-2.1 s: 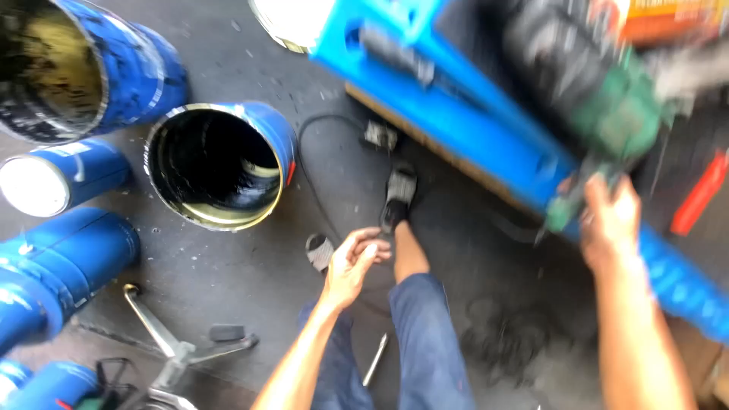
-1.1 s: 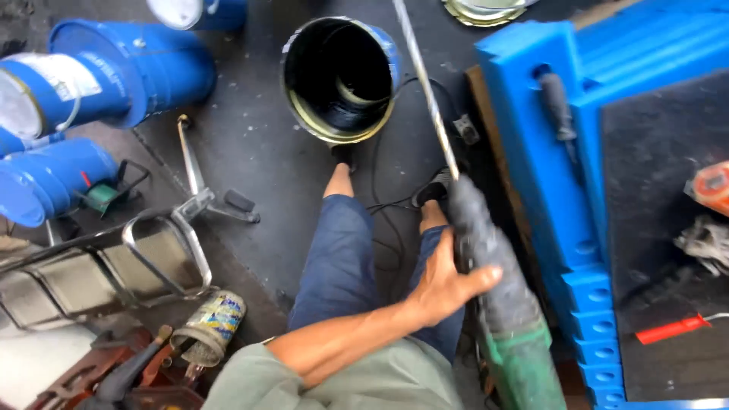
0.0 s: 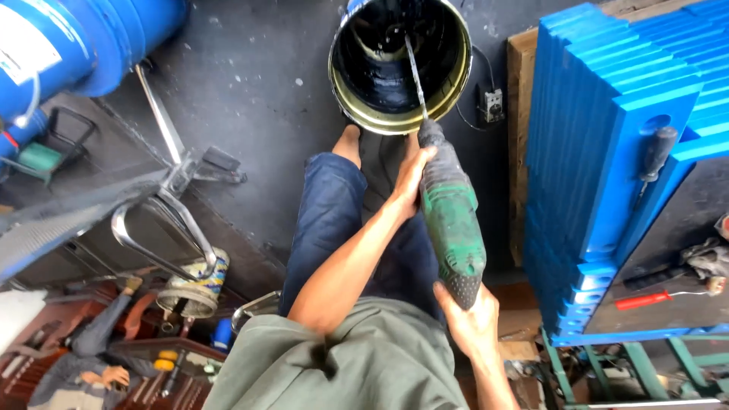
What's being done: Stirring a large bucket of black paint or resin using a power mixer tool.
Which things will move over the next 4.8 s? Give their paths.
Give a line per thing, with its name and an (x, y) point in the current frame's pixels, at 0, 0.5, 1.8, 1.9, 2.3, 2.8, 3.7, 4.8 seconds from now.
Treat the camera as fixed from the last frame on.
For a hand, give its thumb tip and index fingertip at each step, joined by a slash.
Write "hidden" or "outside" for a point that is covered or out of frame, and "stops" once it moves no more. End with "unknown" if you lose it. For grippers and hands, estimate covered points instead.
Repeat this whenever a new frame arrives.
green power drill with mixing paddle: (448, 191) (449, 147) (412, 106) (425, 108) (428, 129) (387, 145) (423, 117) (389, 116)
left hand: (430, 152)/(437, 147) (408, 110)/(435, 107) (377, 72)/(408, 68) (387, 63)/(417, 62) (401, 95)/(430, 96) (356, 113)/(384, 107) (391, 77)/(423, 76) (353, 83)/(384, 74)
right hand: (438, 290)/(449, 288) (448, 252)/(449, 245) (433, 224)/(447, 224) (440, 221)/(449, 218) (448, 243)/(459, 248) (413, 248)/(429, 247) (441, 227)/(449, 231) (417, 219)/(430, 222)

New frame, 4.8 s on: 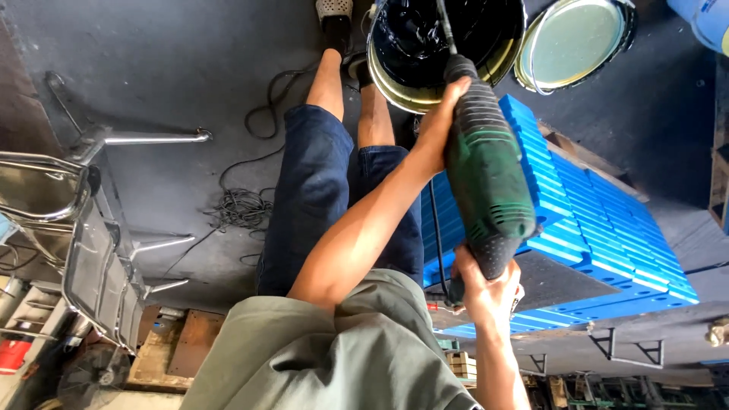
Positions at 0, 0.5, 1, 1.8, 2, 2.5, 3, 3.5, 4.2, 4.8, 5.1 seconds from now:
green power drill with mixing paddle: (482, 142) (497, 157) (464, 163) (497, 142) (495, 151) (460, 165) (457, 165) (455, 158) (453, 137) (495, 138) (498, 148)
left hand: (459, 74)/(479, 90) (487, 102)/(492, 113) (446, 110)/(464, 124) (480, 79)/(489, 95) (482, 94)/(491, 108) (442, 114)/(453, 127) (436, 111)/(451, 124) (432, 106)/(453, 122) (430, 76)/(458, 94) (472, 73)/(494, 92) (471, 105)/(474, 108)
right hand: (459, 248)/(459, 253) (468, 257)/(466, 259) (449, 264)/(451, 270) (470, 248)/(467, 246) (464, 254)/(462, 258) (444, 264)/(443, 268) (441, 266)/(442, 269) (437, 267)/(443, 269) (437, 248)/(448, 245) (467, 247)/(475, 247) (472, 252)/(477, 256)

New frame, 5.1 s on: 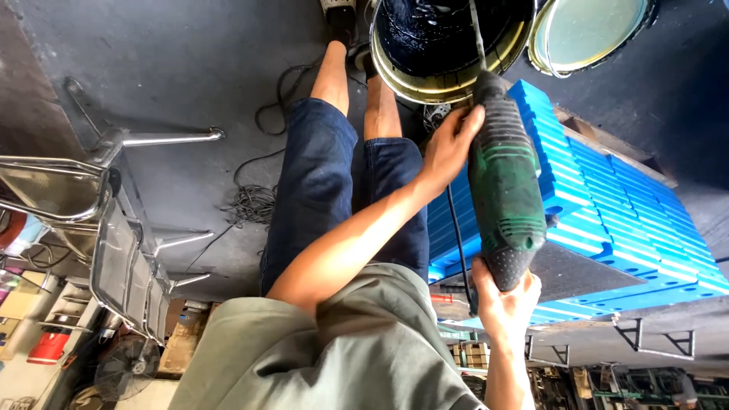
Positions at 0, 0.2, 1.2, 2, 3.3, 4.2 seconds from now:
green power drill with mixing paddle: (502, 154) (497, 165) (497, 149) (521, 148) stops
left hand: (473, 110)/(479, 111) (478, 156)/(465, 120) (532, 229)/(534, 222) (554, 231)/(555, 216) stops
right hand: (476, 260)/(482, 264) (470, 264)/(472, 265) (454, 258)/(467, 250) (475, 281)/(482, 247) (463, 271)/(472, 251) (461, 272)/(474, 243)

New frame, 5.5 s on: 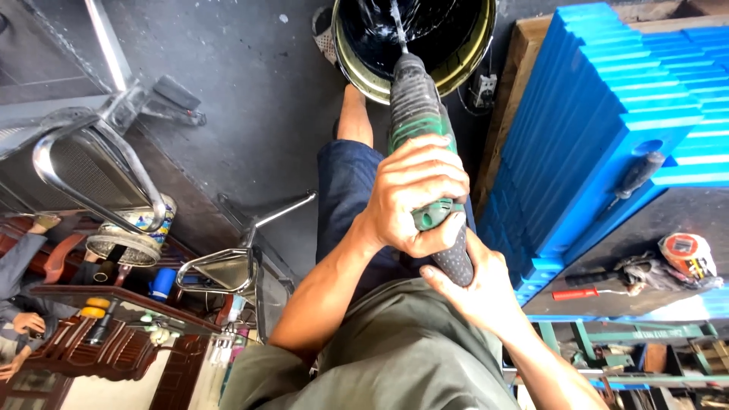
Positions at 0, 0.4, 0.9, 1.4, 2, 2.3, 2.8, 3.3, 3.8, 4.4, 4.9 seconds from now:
green power drill with mixing paddle: (420, 130) (421, 135) (427, 131) (421, 133) (418, 132) (411, 134) (403, 131) (398, 135) (387, 134) stops
left hand: (458, 217)/(457, 200) (460, 218)/(458, 201) (474, 219)/(470, 203) (451, 223)/(450, 207) (453, 221)/(449, 205) (448, 223)/(441, 205) (442, 225)/(436, 207) (436, 225)/(428, 206) (427, 219)/(418, 202) (422, 221)/(415, 204) (421, 229)/(415, 209)
right hand: (426, 272)/(444, 233) (426, 275)/(444, 233) (435, 271)/(453, 230) (419, 273)/(447, 243) (422, 268)/(442, 234) (420, 268)/(441, 237) (417, 269)/(433, 244) (416, 268)/(430, 257) (410, 267)/(429, 260) (412, 270)/(429, 260) (411, 268)/(428, 249)

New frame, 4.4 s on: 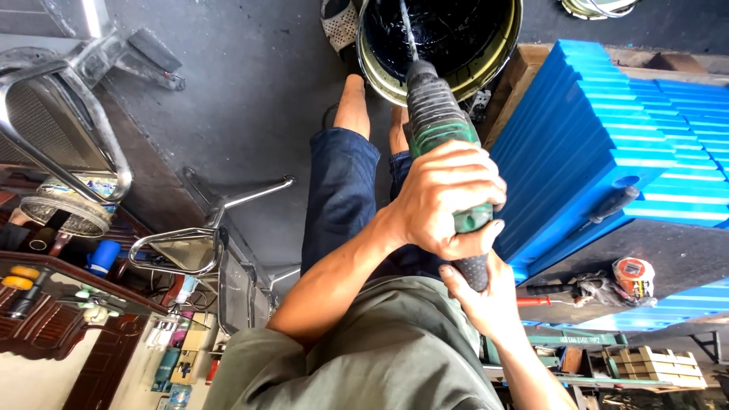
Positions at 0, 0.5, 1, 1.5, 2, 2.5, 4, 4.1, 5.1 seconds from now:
green power drill with mixing paddle: (443, 133) (449, 131) (456, 151) (425, 155) (421, 146) (412, 141) (423, 140) (422, 141) (446, 127)
left hand: (491, 224)/(488, 207) (487, 233)/(486, 212) (493, 244)/(491, 223) (456, 238)/(452, 221) (456, 233)/(450, 213) (451, 232)/(442, 213) (448, 228)/(444, 214) (447, 228)/(442, 213) (496, 225)/(486, 203)
right hand: (441, 269)/(455, 261) (439, 267)/(456, 249) (455, 278)/(468, 269) (435, 277)/(449, 272) (435, 270)/(446, 270) (434, 269)/(446, 267) (420, 268)/(439, 253) (416, 268)/(437, 249) (443, 262)/(449, 259)

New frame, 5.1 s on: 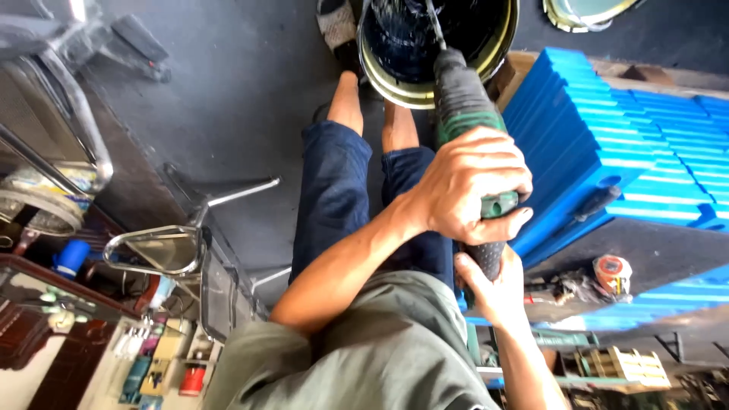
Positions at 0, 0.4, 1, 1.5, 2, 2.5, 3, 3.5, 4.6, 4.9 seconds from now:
green power drill with mixing paddle: (470, 122) (480, 118) (488, 124) (493, 121) (465, 141) (461, 153) (462, 148) (459, 142) (448, 133) (448, 131)
left hand: (526, 214)/(517, 192) (539, 215)/(532, 195) (540, 213)/(539, 198) (549, 210)/(541, 195) (508, 214)/(508, 203) (507, 222)/(501, 212) (512, 230)/(505, 216) (500, 224)/(493, 211) (485, 223)/(480, 207) (490, 222)/(483, 205)
right hand: (459, 255)/(463, 253) (458, 256)/(467, 251) (457, 259)/(464, 235) (461, 257)/(468, 244) (445, 267)/(458, 238) (443, 269)/(454, 263) (451, 268)/(458, 271) (443, 263)/(452, 263) (441, 258)/(454, 252) (443, 257)/(454, 253)

